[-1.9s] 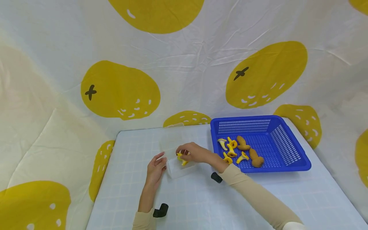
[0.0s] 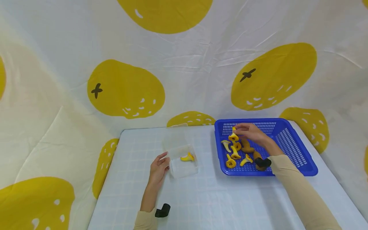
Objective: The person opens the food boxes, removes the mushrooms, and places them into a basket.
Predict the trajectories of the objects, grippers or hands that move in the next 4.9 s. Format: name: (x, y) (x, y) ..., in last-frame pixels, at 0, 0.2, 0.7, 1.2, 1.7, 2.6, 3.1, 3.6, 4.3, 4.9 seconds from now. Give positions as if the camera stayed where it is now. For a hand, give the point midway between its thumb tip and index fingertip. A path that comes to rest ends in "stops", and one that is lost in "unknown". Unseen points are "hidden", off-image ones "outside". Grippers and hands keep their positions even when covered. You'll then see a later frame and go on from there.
yellow chanterelle mushroom: (233, 135) (236, 137) (239, 137) (240, 138) stops
right hand: (234, 131) (239, 132) (245, 136) (245, 132) (235, 130) (205, 134) (189, 145) (180, 158) (182, 161) (182, 162)

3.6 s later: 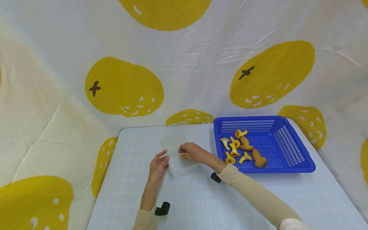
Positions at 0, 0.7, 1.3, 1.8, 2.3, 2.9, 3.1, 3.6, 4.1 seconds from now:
yellow chanterelle mushroom: hidden hidden (183, 160) (187, 156) (198, 146) (213, 135) (218, 133) (227, 131) hidden
right hand: (179, 156) (181, 159) (181, 161) (182, 153) (195, 142) (213, 131) (219, 128) (231, 127) unknown

